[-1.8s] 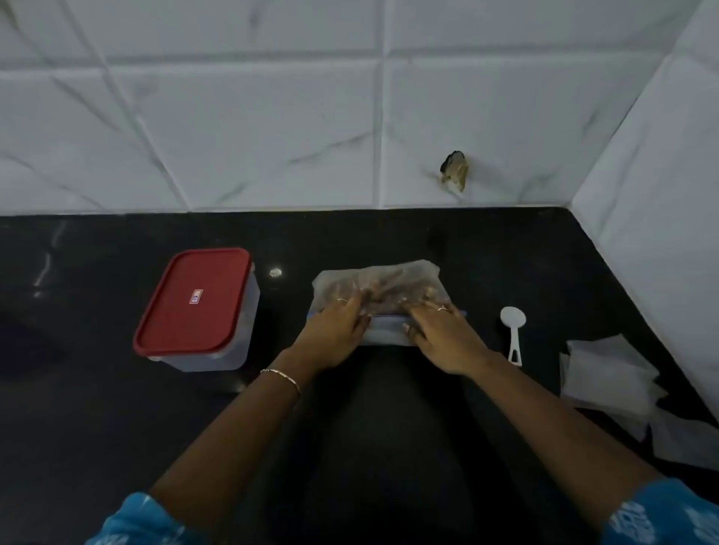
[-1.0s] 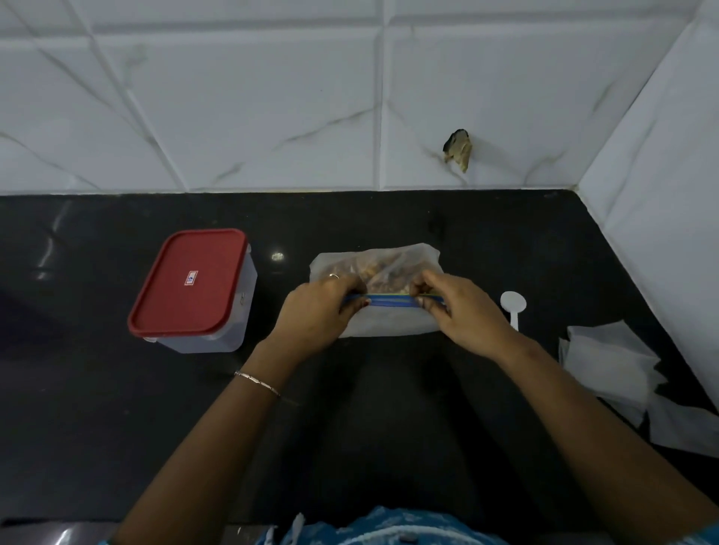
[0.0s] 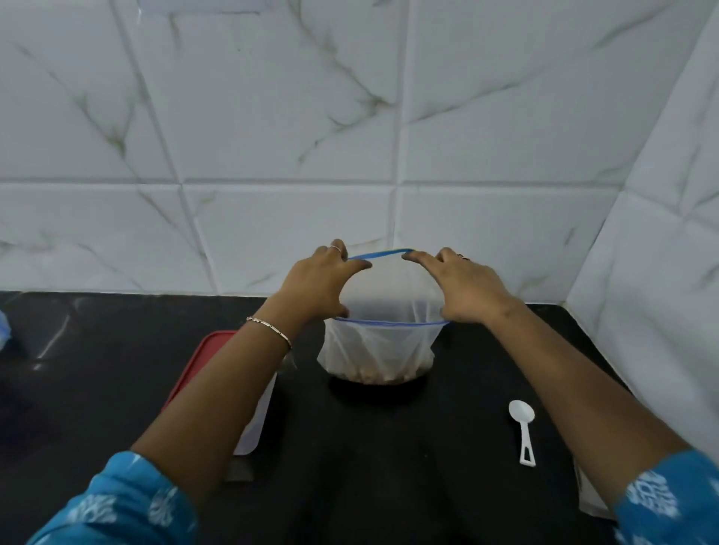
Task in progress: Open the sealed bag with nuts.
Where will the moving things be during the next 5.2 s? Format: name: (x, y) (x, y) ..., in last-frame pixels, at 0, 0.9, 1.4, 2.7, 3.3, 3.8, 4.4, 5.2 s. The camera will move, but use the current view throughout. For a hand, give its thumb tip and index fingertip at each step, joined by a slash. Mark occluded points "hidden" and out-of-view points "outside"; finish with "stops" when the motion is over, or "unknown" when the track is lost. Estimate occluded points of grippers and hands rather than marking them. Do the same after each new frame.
large zip bag of nuts with blue seal: (380, 324) (383, 343) (380, 346) (375, 343) (371, 345) (367, 361) (373, 377) (377, 381)
left hand: (349, 310)/(367, 260) (319, 307)/(322, 314) (322, 323)/(333, 323) (336, 308)/(342, 315) (326, 295)/(346, 302) (332, 334)/(314, 312) (304, 358)/(310, 358) (327, 342)/(335, 346)
right hand: (450, 301)/(408, 249) (440, 322)/(445, 319) (439, 336)/(429, 329) (431, 313)/(418, 317) (432, 309)/(424, 300) (425, 347)/(423, 352) (437, 382)/(427, 368) (434, 382)/(431, 354)

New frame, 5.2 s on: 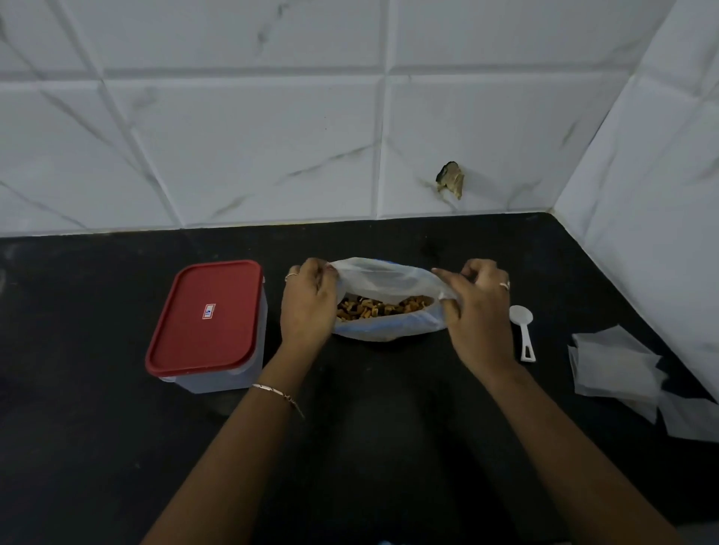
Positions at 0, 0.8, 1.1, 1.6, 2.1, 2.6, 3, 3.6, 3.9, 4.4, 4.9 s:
large zip bag of nuts with blue seal: (385, 300) (388, 299) (390, 300) (391, 295) (398, 318) (399, 325) (406, 316) (394, 273) (399, 295) (397, 307) (394, 313)
left hand: (327, 264)/(335, 268) (313, 249)/(333, 275) (368, 283)/(344, 267) (341, 256)/(351, 274) (337, 270)/(355, 282) (354, 281)/(337, 282) (377, 299)/(356, 286) (353, 225)/(353, 217) (356, 272)/(376, 278) (361, 326)/(369, 268) (364, 337)/(365, 274)
right hand: (444, 295)/(440, 266) (437, 279)/(470, 278) (416, 283)/(446, 299) (432, 304)/(430, 297) (439, 327)/(429, 310) (416, 336)/(461, 290) (470, 298)/(468, 294) (458, 266)/(451, 252) (453, 283)/(433, 290) (437, 326)/(437, 273) (425, 330)/(412, 277)

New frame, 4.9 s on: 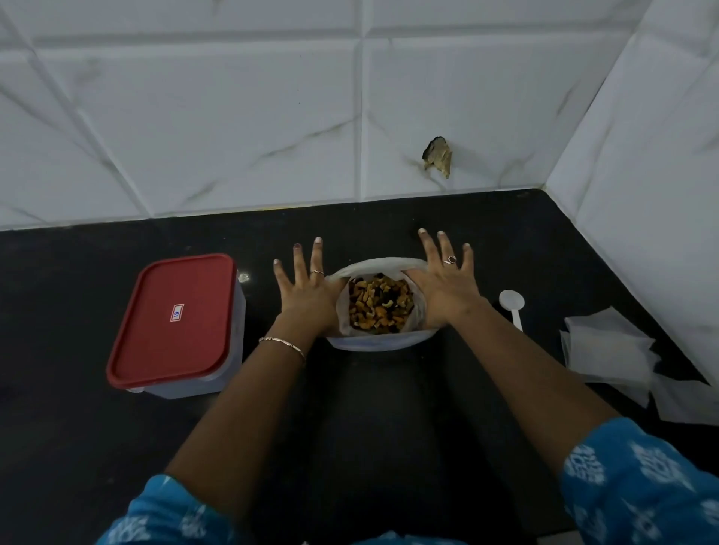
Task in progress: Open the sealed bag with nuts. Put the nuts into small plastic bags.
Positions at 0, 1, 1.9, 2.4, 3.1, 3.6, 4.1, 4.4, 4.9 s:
small clear plastic bag: (686, 401) (686, 401) (682, 400) outside (510, 317) (431, 320) (383, 332) (373, 349) (375, 351)
left hand: (349, 330)/(348, 263) (462, 313)/(465, 287) (553, 403)/(569, 397) (583, 379)/(597, 374) (505, 318)/(508, 318) (441, 334)/(453, 329) (396, 347)/(398, 348) (386, 362)/(386, 357) (372, 349)/(375, 348)
right hand: (413, 320)/(399, 264) (514, 338)/(511, 319) (686, 442)/(687, 387) outside (530, 349)/(519, 326) (440, 321)/(444, 321) (397, 331)/(394, 336) (389, 349)/(383, 352) (384, 351)/(378, 350)

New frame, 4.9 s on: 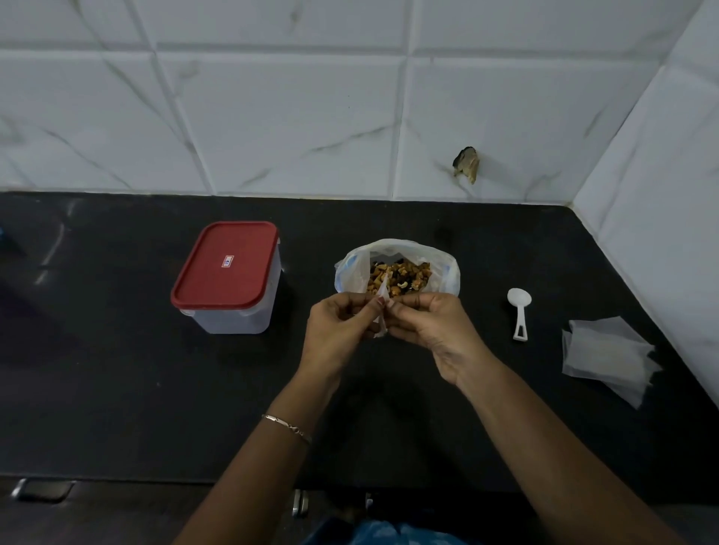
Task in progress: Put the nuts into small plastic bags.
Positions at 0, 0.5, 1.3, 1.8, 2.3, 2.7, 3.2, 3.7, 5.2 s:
small clear plastic bag: (382, 305) (384, 302) (391, 301) (396, 310) (402, 314) (389, 323) (397, 325) (405, 311) (344, 311)
white plastic measuring spoon: (520, 310) (520, 310) (520, 310) (520, 310) (520, 310) (520, 310) (520, 310) (519, 304) (414, 265)
left hand: (379, 301)/(382, 302) (381, 301)/(386, 303) (375, 287)/(373, 290) (404, 319)/(381, 264) (420, 336)/(404, 286) (389, 337)/(379, 313) (421, 346)/(408, 299) (425, 325)/(406, 289) (362, 310)/(346, 295)
right hand: (389, 304)/(384, 303) (388, 296)/(387, 301) (403, 293)/(403, 294) (414, 297)/(397, 296) (397, 321)/(405, 303) (391, 332)/(403, 317) (388, 326)/(397, 312) (509, 306)/(525, 299) (432, 277)/(423, 264)

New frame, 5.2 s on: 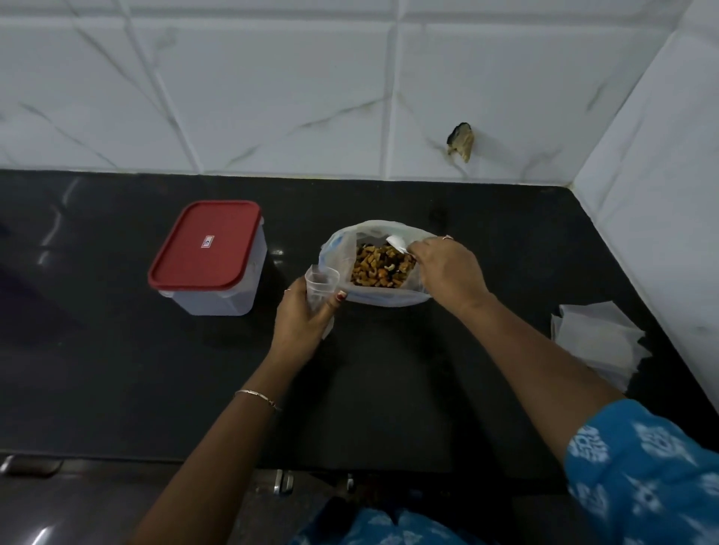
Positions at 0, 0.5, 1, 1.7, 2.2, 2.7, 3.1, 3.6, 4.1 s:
small clear plastic bag: (321, 292) (336, 291) (344, 291) (354, 294) (348, 283) (371, 253) (374, 249) (361, 251) (346, 284)
white plastic measuring spoon: (402, 247) (399, 254) (392, 271) (386, 275) (399, 256) (401, 238) (387, 237) (402, 231) (395, 249)
left hand: (343, 292)/(329, 276) (351, 287)/(338, 275) (356, 283)/(350, 279) (370, 297)/(351, 280) (371, 288)/(349, 261) (394, 260)/(374, 236) (405, 250)/(373, 233) (378, 260)/(357, 233) (364, 296)/(340, 266)
right hand: (419, 260)/(411, 246) (416, 273)/(407, 257) (406, 274)/(400, 266) (401, 286)/(393, 279) (421, 268)/(412, 262) (429, 245)/(417, 238) (404, 255)/(391, 232) (427, 238)/(420, 228) (417, 266)/(405, 248)

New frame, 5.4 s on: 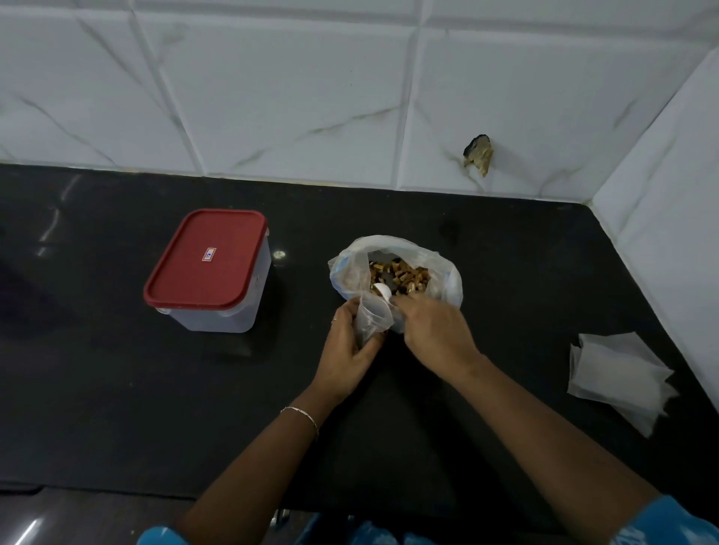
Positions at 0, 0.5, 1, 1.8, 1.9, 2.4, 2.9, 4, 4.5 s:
small clear plastic bag: (372, 318) (369, 319) (370, 320) (374, 322) (370, 323) (369, 301) (388, 277) (376, 266) (360, 293)
white plastic measuring spoon: (386, 296) (413, 286) (412, 308) (409, 314) (408, 312) (420, 273) (421, 256) (415, 242) (436, 316)
left hand: (383, 331)/(365, 298) (380, 328)/(366, 304) (379, 330)/(369, 312) (382, 332)/(371, 322) (383, 335)/(370, 314) (385, 311)/(368, 289) (410, 286)/(395, 265) (399, 280)/(376, 248) (373, 316)/(358, 282)
right hand: (402, 313)/(391, 295) (431, 290)/(419, 276) (430, 312)/(419, 300) (421, 322)/(409, 311) (422, 320)/(409, 311) (449, 281)/(429, 275) (445, 248)/(418, 253) (446, 246)/(437, 238) (455, 331)/(459, 327)

